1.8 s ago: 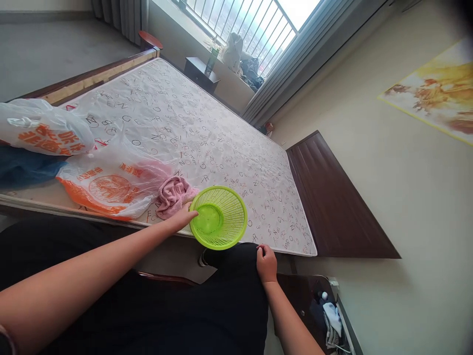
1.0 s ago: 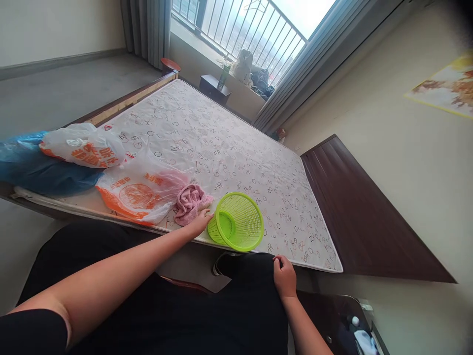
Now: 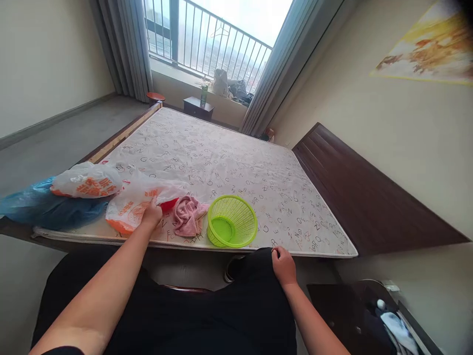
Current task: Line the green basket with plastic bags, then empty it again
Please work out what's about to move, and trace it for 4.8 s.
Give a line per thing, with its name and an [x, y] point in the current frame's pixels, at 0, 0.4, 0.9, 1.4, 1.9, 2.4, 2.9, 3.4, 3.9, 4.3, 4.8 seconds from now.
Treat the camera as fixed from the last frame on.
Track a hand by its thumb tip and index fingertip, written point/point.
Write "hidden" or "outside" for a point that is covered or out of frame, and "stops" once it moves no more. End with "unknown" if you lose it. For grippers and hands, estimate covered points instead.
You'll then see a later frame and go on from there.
white plastic bag with orange print: [140, 202] [175, 179] [226, 220] [263, 209] [254, 212] [241, 220] [241, 221] [239, 221] [232, 218] [237, 223] [228, 220]
left hand: [163, 204]/[160, 197] [172, 186]/[171, 180] [195, 213]/[198, 212] [230, 217]/[229, 209] [227, 211]/[226, 203] [215, 222]/[211, 211] [216, 226]/[214, 213] [213, 225]/[213, 220] [210, 225]/[212, 225] [212, 229]/[215, 227] [216, 230]/[214, 221]
right hand: [275, 250]/[272, 253] [273, 249]/[269, 250] [257, 229]/[240, 218] [278, 220]/[277, 217] [256, 222]/[259, 216] [245, 237]/[250, 225] [249, 235]/[252, 225] [253, 233]/[255, 226] [247, 237]/[251, 228] [254, 232]/[256, 223] [229, 224]/[234, 217]

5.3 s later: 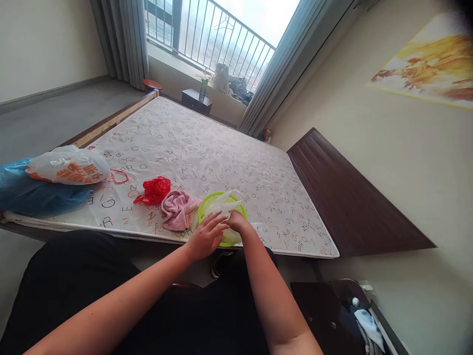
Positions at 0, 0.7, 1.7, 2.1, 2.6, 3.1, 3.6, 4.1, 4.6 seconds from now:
green plastic basket: [222, 219] [222, 219] [222, 219] [222, 219] [222, 219] [222, 219] [214, 212] [208, 218] [209, 219]
white plastic bag with orange print: [223, 211] [224, 212] [220, 224] [220, 222] [218, 216] [214, 214] [214, 219] [207, 225] [209, 226]
left hand: [219, 232]/[228, 228] [222, 226]/[235, 219] [206, 233]/[214, 227] [206, 243]/[211, 248] [205, 221]/[202, 222] [201, 212]/[195, 204] [200, 224]/[193, 212] [194, 209]/[186, 190] [192, 211]/[193, 207]
right hand: [221, 224]/[220, 218] [225, 232]/[220, 231] [236, 240]/[235, 244] [239, 238]/[236, 239] [239, 224]/[238, 231] [231, 222]/[231, 218] [233, 217]/[242, 207] [231, 229]/[236, 213] [230, 220]/[235, 205]

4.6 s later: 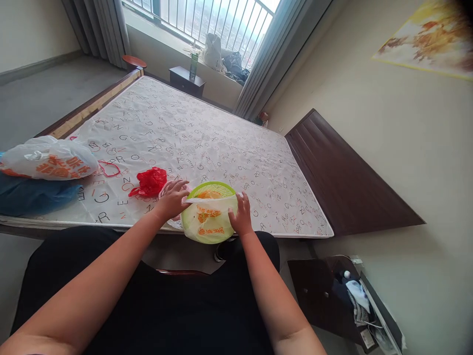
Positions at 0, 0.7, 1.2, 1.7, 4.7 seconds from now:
green plastic basket: [211, 212] [209, 220] [205, 221] [209, 215] [222, 193]
white plastic bag with orange print: [209, 216] [210, 223] [208, 223] [210, 217] [207, 197]
left hand: [191, 202]/[192, 198] [197, 198]/[198, 198] [197, 197]/[194, 200] [187, 191]/[191, 186] [188, 192]/[188, 177]
right hand: [231, 209]/[235, 194] [236, 195]/[236, 200] [229, 195]/[229, 198] [243, 203]/[238, 198] [232, 197]/[233, 192]

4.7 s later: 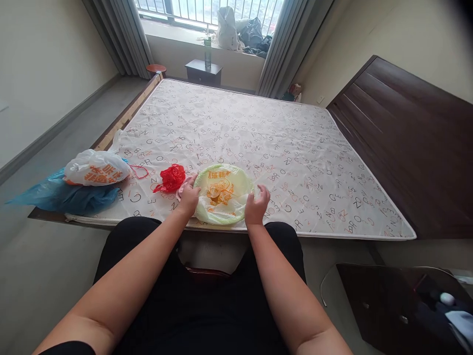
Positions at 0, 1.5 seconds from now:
green plastic basket: [223, 194] [234, 213]
white plastic bag with orange print: [222, 194] [234, 214]
left hand: [203, 189]/[202, 173] [219, 203]/[227, 187]

